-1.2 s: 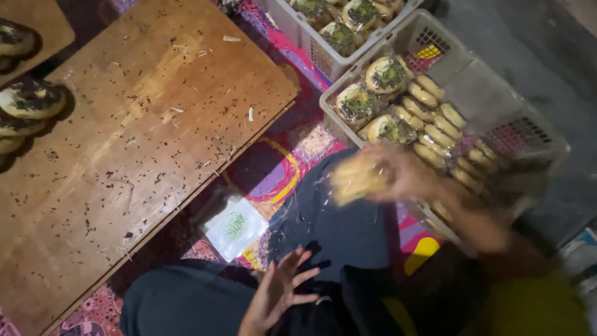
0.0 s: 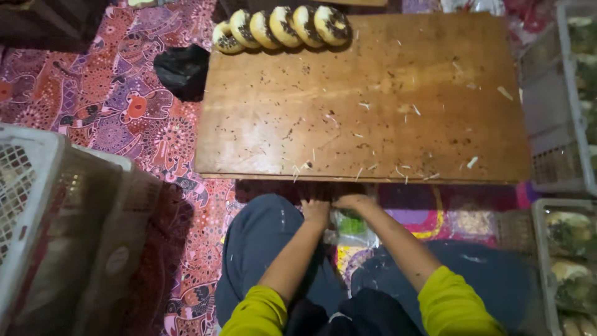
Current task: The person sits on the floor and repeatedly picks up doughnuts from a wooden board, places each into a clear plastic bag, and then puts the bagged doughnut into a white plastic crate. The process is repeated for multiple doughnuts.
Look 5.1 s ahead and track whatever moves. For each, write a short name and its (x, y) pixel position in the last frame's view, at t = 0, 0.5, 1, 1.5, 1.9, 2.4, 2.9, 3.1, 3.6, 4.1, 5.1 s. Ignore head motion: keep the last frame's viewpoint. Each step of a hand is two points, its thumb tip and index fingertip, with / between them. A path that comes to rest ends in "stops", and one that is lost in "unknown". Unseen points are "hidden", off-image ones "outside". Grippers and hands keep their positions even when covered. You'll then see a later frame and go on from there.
chocolate sprinkle and cream doughnut: (332, 25) (332, 25) (333, 14) (400, 134) (425, 145) (397, 237) (367, 217) (387, 246) (388, 334) outside (316, 317)
clear plastic bag with green logo: (348, 225) (324, 234) (315, 210) (313, 211) (329, 211) (372, 226) (374, 241) (393, 270) outside outside (312, 322)
left hand: (333, 224)/(330, 187) (306, 211)/(323, 213) (301, 196)/(316, 199) (300, 195)/(313, 202) (303, 202)/(319, 197) (335, 218)/(354, 205) (367, 234)/(373, 225) (376, 261)/(359, 222) (382, 318)/(386, 305) outside (274, 305)/(287, 300)
right hand: (332, 200)/(333, 191) (330, 284)/(321, 250) (311, 16)/outside (386, 151)/(425, 100) (397, 157)/(466, 159) (387, 272)/(484, 252) (392, 271)/(449, 242) (404, 265)/(404, 251) (399, 312)/(406, 303) outside/(364, 320) (322, 268)/(313, 266)

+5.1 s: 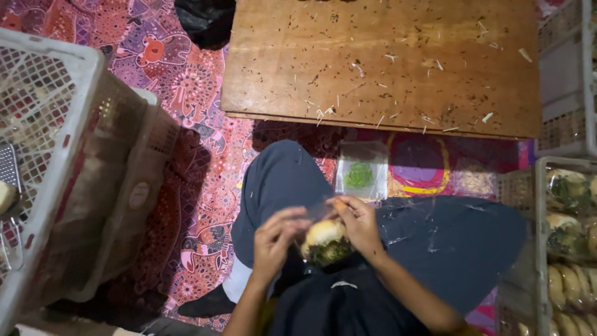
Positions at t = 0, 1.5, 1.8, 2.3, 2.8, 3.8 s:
chocolate sprinkle and cream doughnut: (327, 243) (425, 166) (422, 162) (422, 162) hidden hidden
clear plastic bag with green logo: (327, 239) (425, 166) (422, 162) (422, 162) hidden hidden
chocolate sprinkle and cream doughnut: outside outside outside outside outside (372, 144)
clear plastic bag with green logo: (361, 172) (361, 172) (362, 180) (342, 176) (280, 174) (308, 143)
left hand: (293, 223)/(304, 222) (354, 177)/(353, 155) (346, 184)/(348, 157) (339, 165)/(326, 159) (264, 167)/(276, 161) (287, 134)/(304, 119)
right hand: (337, 200)/(328, 200) (428, 167)/(440, 159) (350, 163)/(352, 156) (346, 196)/(351, 161) outside (369, 169)/(442, 111)

